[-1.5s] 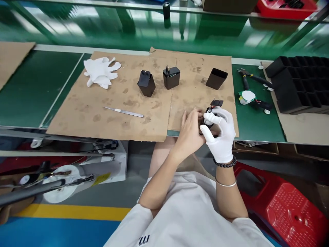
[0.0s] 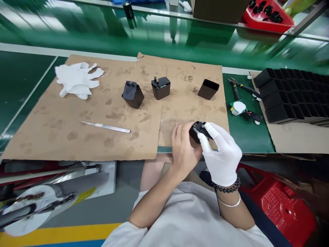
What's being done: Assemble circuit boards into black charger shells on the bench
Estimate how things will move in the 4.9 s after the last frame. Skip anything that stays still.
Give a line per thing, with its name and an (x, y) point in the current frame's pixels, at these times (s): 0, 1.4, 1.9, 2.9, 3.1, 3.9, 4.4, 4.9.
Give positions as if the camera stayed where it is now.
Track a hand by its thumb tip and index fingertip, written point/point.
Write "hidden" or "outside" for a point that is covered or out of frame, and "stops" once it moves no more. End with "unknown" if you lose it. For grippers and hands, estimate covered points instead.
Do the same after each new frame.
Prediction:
black charger shell: (197, 133) (211, 128) (212, 132) (210, 137) (208, 140) stops
circuit board with black plug cap: (199, 127) (215, 126) (213, 129) (212, 134) (211, 137) stops
left hand: (202, 136)/(197, 123) (187, 138)/(186, 125) (211, 134)/(216, 119) (213, 135)/(210, 131) (210, 131)/(209, 129) (213, 131)/(211, 131) (212, 133)/(206, 130) (212, 132)/(206, 129)
right hand: (202, 133)/(204, 124) (212, 135)/(213, 127) (207, 137)/(216, 122) (215, 139)/(213, 123) (210, 138)/(207, 124) (219, 135)/(213, 121) (204, 155)/(209, 140) (204, 151)/(210, 136)

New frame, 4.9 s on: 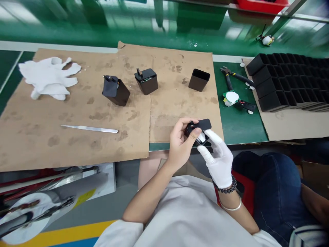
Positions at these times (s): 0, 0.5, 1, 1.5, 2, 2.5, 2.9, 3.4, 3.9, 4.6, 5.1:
black charger shell: (199, 136) (197, 135) (199, 139) (197, 135) (196, 134) (214, 124) (212, 120) (207, 133) hidden hidden hidden
circuit board with black plug cap: (267, 40) (267, 40) (267, 40) (267, 40) (267, 40) (267, 40) (267, 40) (267, 40) (207, 33) (184, 30) (194, 12)
left hand: (203, 126)/(197, 123) (202, 126)/(196, 123) (202, 133)/(208, 130) (198, 133)/(207, 124) (193, 133)/(200, 121) (174, 122)/(176, 116) (180, 124)/(177, 121) (185, 130)/(186, 129) (189, 137)/(197, 144) (192, 135)/(202, 137) (194, 136)/(201, 140)
right hand: (197, 145)/(202, 130) (194, 144)/(197, 133) (201, 143)/(200, 130) (196, 143)/(198, 131) (197, 138)/(199, 131) (200, 129)/(205, 121) (208, 123)/(214, 115) (213, 123)/(208, 115) (188, 36)/(186, 9) (188, 34)/(183, 26) (188, 17)/(191, 14)

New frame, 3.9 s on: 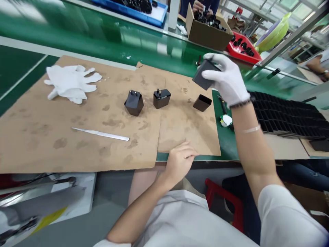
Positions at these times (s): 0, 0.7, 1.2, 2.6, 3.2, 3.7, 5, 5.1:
black charger shell: (205, 75) (155, 49) stops
black charger shell: (202, 103) (202, 103) (202, 103) (190, 140) (194, 138) (203, 146) (198, 144) (197, 144)
circuit board with black plug cap: (213, 74) (192, 64) (203, 57) (217, 136) (227, 149) (246, 168) (233, 162) (231, 161)
left hand: (195, 151)/(201, 158) (199, 149)/(206, 152) (200, 151)/(205, 154) (194, 153)/(192, 123) (186, 145)/(193, 137) (205, 156)/(205, 145) (202, 157)/(200, 143) (202, 157)/(199, 142)
right hand: (203, 76)/(203, 61) (195, 68)/(191, 61) (199, 59)/(200, 57) (228, 131)/(216, 126) (209, 155)/(227, 145) (211, 168)/(231, 160) (207, 164)/(217, 156) (207, 162)/(215, 155)

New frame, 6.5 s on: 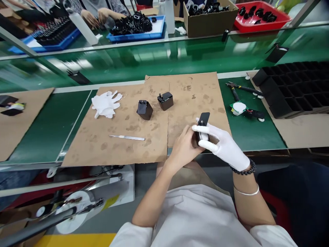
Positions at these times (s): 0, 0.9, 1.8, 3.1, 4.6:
black charger shell: (199, 138) (201, 133) (201, 133) (202, 132) (211, 65)
left hand: (204, 145)/(201, 131) (207, 136)/(200, 129) (181, 135)/(178, 127) (181, 136)/(183, 132) (185, 136)/(186, 134)
right hand: (200, 139)/(193, 127) (205, 133)/(204, 124) (203, 137)/(200, 128) (201, 134)/(202, 125) (216, 72)/(224, 61)

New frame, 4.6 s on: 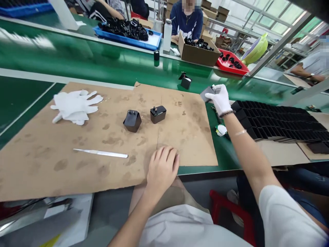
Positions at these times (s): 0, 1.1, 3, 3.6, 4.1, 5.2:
black charger shell: (207, 94) (168, 83) stops
row of empty black shells: hidden (246, 119) hidden (191, 115) stops
right hand: (206, 97)/(213, 90) (242, 112)/(238, 111) unknown

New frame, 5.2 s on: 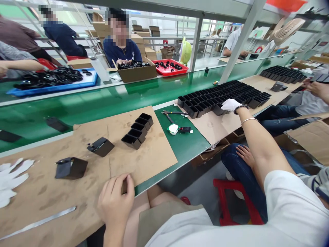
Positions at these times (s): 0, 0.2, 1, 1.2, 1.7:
row of empty black shells: (222, 108) (220, 107) (141, 138) stops
left hand: (127, 176)/(129, 177) (127, 176)/(129, 178) (127, 177)/(131, 176) (137, 168)/(134, 160) (150, 145)/(147, 139)
right hand: (215, 106)/(216, 104) (213, 101)/(214, 102) (143, 140)/(148, 139) (161, 124)/(162, 124) (171, 133)/(171, 126)

